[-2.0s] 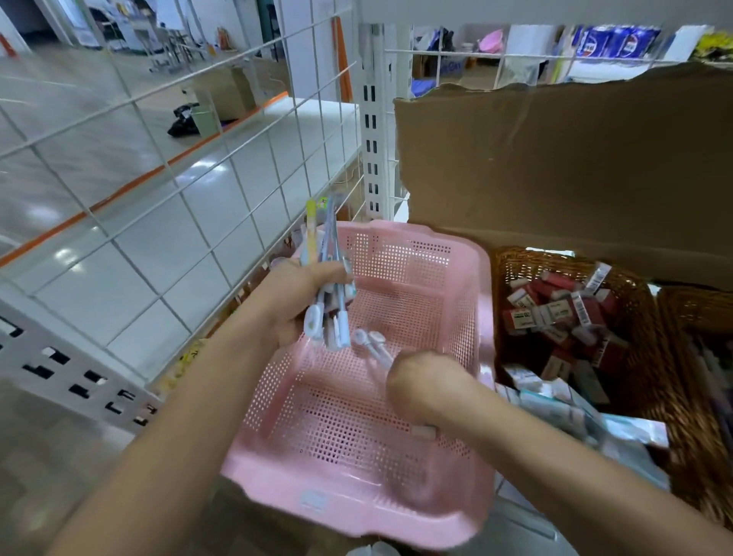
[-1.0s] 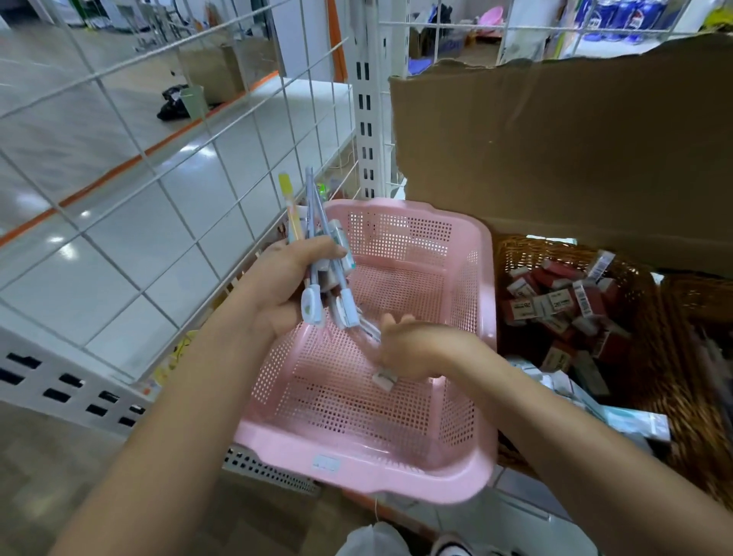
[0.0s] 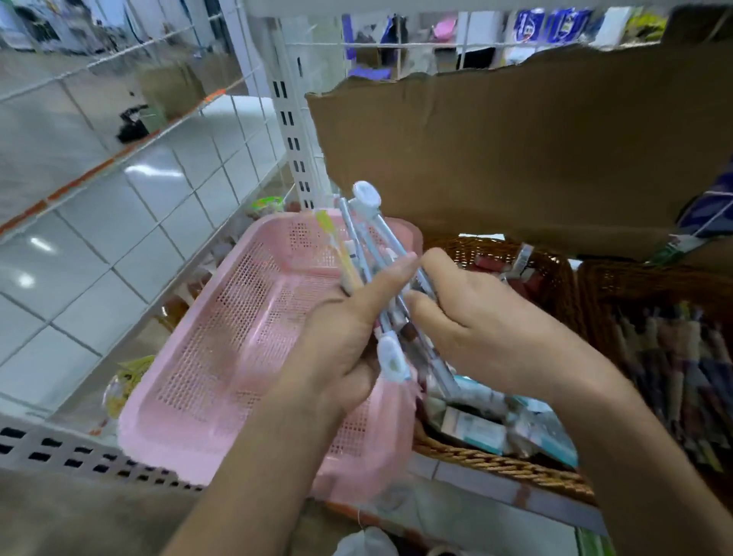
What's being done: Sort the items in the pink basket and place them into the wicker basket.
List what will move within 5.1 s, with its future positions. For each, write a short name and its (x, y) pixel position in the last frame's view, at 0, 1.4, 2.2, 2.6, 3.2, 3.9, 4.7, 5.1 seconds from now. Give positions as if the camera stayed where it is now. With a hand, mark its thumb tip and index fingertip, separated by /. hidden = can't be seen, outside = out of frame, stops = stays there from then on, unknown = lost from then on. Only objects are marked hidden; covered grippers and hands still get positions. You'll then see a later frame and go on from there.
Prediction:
bunch of pale blue pens: (376, 292) (669, 338) (445, 315) (482, 328) (508, 332) (528, 340) (561, 330) (629, 340)
pale pen with round top: (401, 252) (680, 323) hidden hidden hidden hidden hidden hidden
yellow and pink bunny pen: (349, 275) (648, 354) (428, 335) (456, 339) (490, 348) (515, 348) (542, 336) (599, 342)
left hand: (419, 268)/(428, 265) (665, 297)/(695, 291) (446, 284)/(464, 275) (493, 300)/(501, 288) (531, 305)/(518, 297) (548, 295)/(527, 296) (581, 285)/(571, 287) (627, 299)/(645, 307)
right hand: (398, 286)/(414, 302) outside/(716, 353) (481, 312)/(453, 311) (499, 315)/(473, 284) (529, 314)/(512, 298) (552, 323)/(547, 300) (653, 301)/(633, 293) (709, 347)/(721, 318)

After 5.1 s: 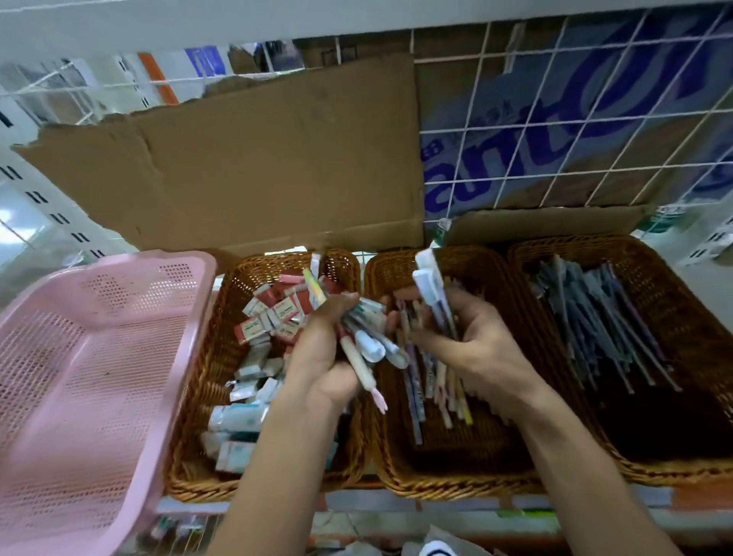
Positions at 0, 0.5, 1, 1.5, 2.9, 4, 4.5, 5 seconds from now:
bunch of pale blue pens: (369, 332) (435, 330) (498, 351) (517, 337) (579, 305) stops
yellow and pink bunny pen: (344, 340) (435, 344) (507, 354) (490, 342) (526, 309) (490, 344) (458, 353) (468, 335)
teal and white eraser box: hidden hidden (469, 298) hidden (448, 277) (446, 284) (457, 309) (501, 304)
teal and white eraser box: hidden hidden hidden hidden (513, 271) (495, 303) (528, 301) (547, 317)
teal and white eraser box: hidden hidden hidden hidden (504, 295) hidden (514, 339) (524, 383)
left hand: (364, 295)/(374, 299) (451, 293)/(457, 295) (529, 318)/(520, 297) (483, 290)/(513, 301) (502, 258)/(522, 263) (486, 290)/(488, 275) (478, 325)/(485, 302) (433, 281)/(457, 316)
right hand: (405, 328)/(396, 303) (511, 320)/(509, 326) (524, 282)/(506, 283) (526, 367)/(500, 321) (570, 267)/(572, 264) (467, 321)/(470, 290) (484, 303)/(478, 300) (517, 297)/(512, 295)

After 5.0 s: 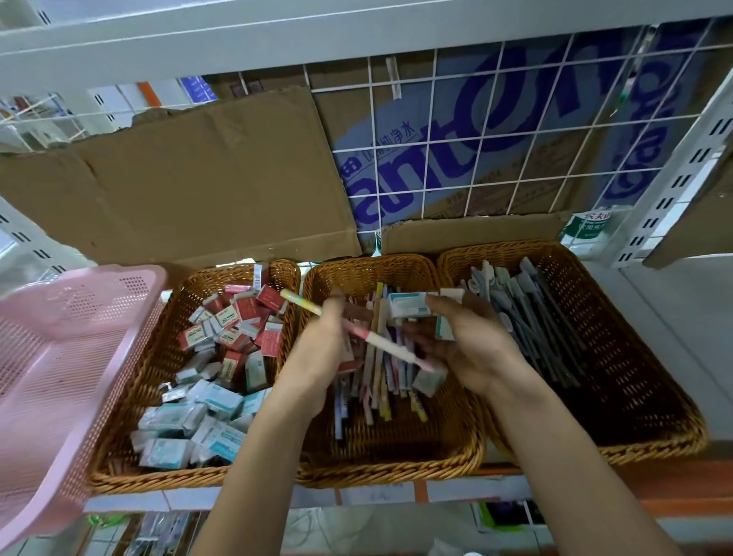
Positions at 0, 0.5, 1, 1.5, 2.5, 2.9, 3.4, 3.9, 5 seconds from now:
yellow and pink bunny pen: (357, 330) (373, 334) (373, 334) (373, 334) hidden hidden hidden hidden hidden
wicker basket of erasers: (212, 373) (212, 373) (212, 373) (212, 373) (212, 373) (212, 373) (212, 373) (212, 373) (187, 361)
small red eraser box: (348, 365) (366, 360) (382, 355) (374, 347) (240, 355) (240, 311) outside stops
teal and white eraser box: (409, 305) (418, 313) (427, 361) (361, 360) (220, 360) hidden hidden hidden hidden
teal and white eraser box: (429, 378) (429, 424) (429, 424) (402, 413) hidden hidden hidden hidden hidden
left hand: (339, 284)/(371, 317) (349, 339)/(360, 305) (388, 376)/(396, 339) (383, 362)/(373, 326) (178, 357)/(167, 332) (179, 313)/(162, 306) (155, 354)/(163, 326) (148, 363)/(166, 331) (105, 305)/(98, 305)
right hand: (422, 297)/(418, 296) (417, 319)/(425, 312) (429, 371)/(419, 361) (411, 406)/(406, 405) (186, 376)/(197, 367) (211, 352)/(220, 336) (272, 334)/(286, 322) (258, 347)/(277, 354) (273, 320)/(299, 313)

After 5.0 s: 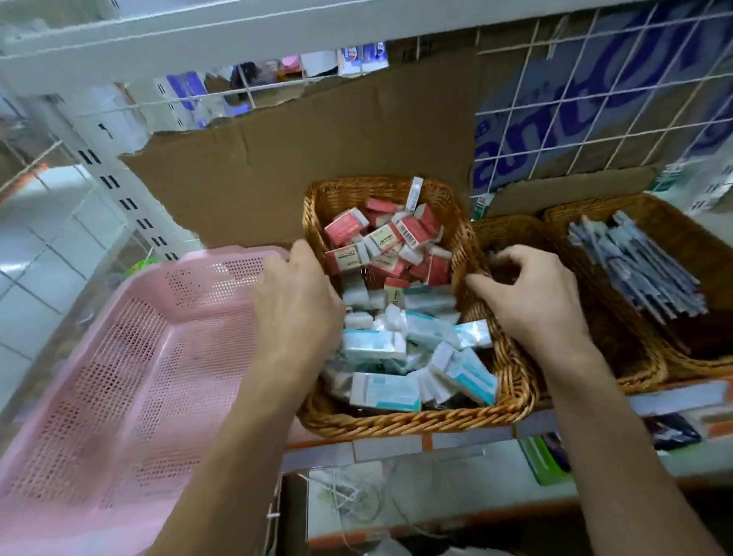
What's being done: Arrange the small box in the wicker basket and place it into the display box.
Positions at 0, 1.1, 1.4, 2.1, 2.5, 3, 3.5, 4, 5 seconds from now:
wicker basket of erasers: (403, 310) outside outside outside stops
left hand: (318, 265)/(313, 265) outside outside outside outside outside outside outside outside
right hand: (467, 267)/(481, 262) outside outside outside outside outside outside outside outside

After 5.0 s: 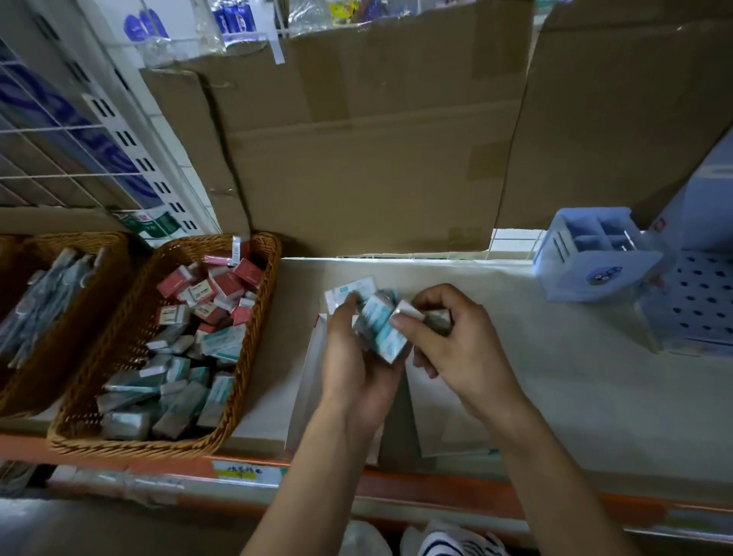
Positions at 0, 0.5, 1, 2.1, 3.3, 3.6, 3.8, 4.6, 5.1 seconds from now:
handful of teal and white eraser boxes: (364, 312) (342, 321) (368, 312) (385, 326) (405, 356) (411, 362) (415, 362) (401, 375) (398, 376)
teal and white eraser box: (412, 315) (384, 323) (431, 339) (408, 321) stops
teal and white eraser box: hidden hidden hidden hidden hidden hidden hidden (410, 334) (426, 328)
left hand: (362, 293)/(390, 291) (336, 303)/(346, 298) (358, 290)/(370, 286) (389, 298)/(398, 304) (414, 316)/(419, 316) (416, 320)/(421, 322) (420, 320)/(425, 322) (413, 343)/(416, 304) (408, 327)/(424, 329)
right hand: (390, 315)/(405, 311) (411, 319)/(409, 298) (440, 350)/(447, 328) (421, 328)/(424, 292) (473, 340)/(471, 318) (474, 350)/(472, 330) (471, 351)/(464, 336) (419, 350)/(412, 313) (453, 326)/(449, 303)

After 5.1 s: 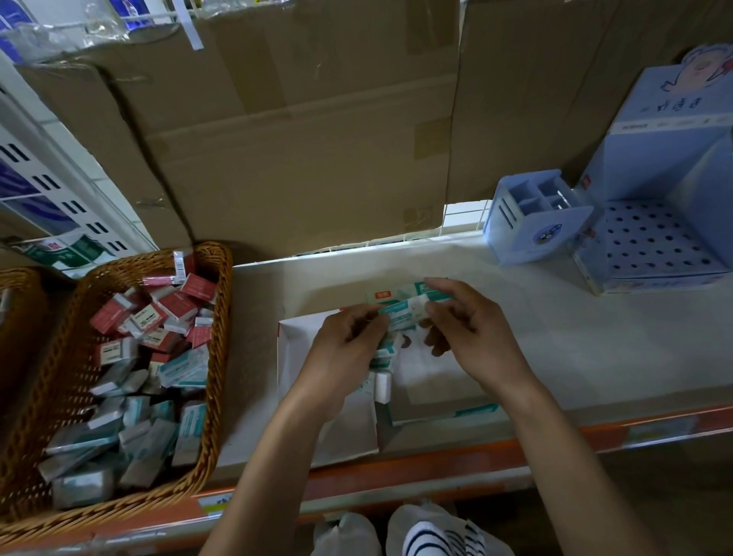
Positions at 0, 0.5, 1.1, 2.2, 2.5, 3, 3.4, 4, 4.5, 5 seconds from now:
handful of teal and white eraser boxes: (381, 365) (369, 377) (360, 371) (383, 378) (387, 378) (385, 364) (388, 351) (366, 382) (357, 367) (375, 346)
teal and white eraser box: (403, 312) (415, 306) (403, 339) (403, 336) (403, 336) (403, 336) (403, 336) (403, 336) (403, 336) hidden
teal and white eraser box: hidden hidden hidden (454, 326) (440, 334) (436, 332) (436, 328) (436, 322) (436, 315) (436, 315)
teal and white eraser box: hidden hidden hidden hidden hidden hidden (394, 319) (405, 314) (401, 351) hidden
left hand: (383, 314)/(399, 313) (384, 325)/(397, 305) (361, 314)/(373, 326) (380, 321)/(401, 327) (382, 321)/(396, 333) (366, 315)/(392, 317) (361, 310)/(393, 302) (382, 314)/(388, 308) (342, 299)/(358, 300) (349, 298)/(372, 298)
right hand: (427, 305)/(418, 283) (414, 309)/(410, 270) (403, 347)/(401, 336) (458, 329)/(447, 307) (450, 340)/(438, 323) (442, 339)/(434, 316) (415, 344)/(396, 309) (414, 319)/(410, 301) (390, 355)/(395, 342) (381, 361)/(370, 327)

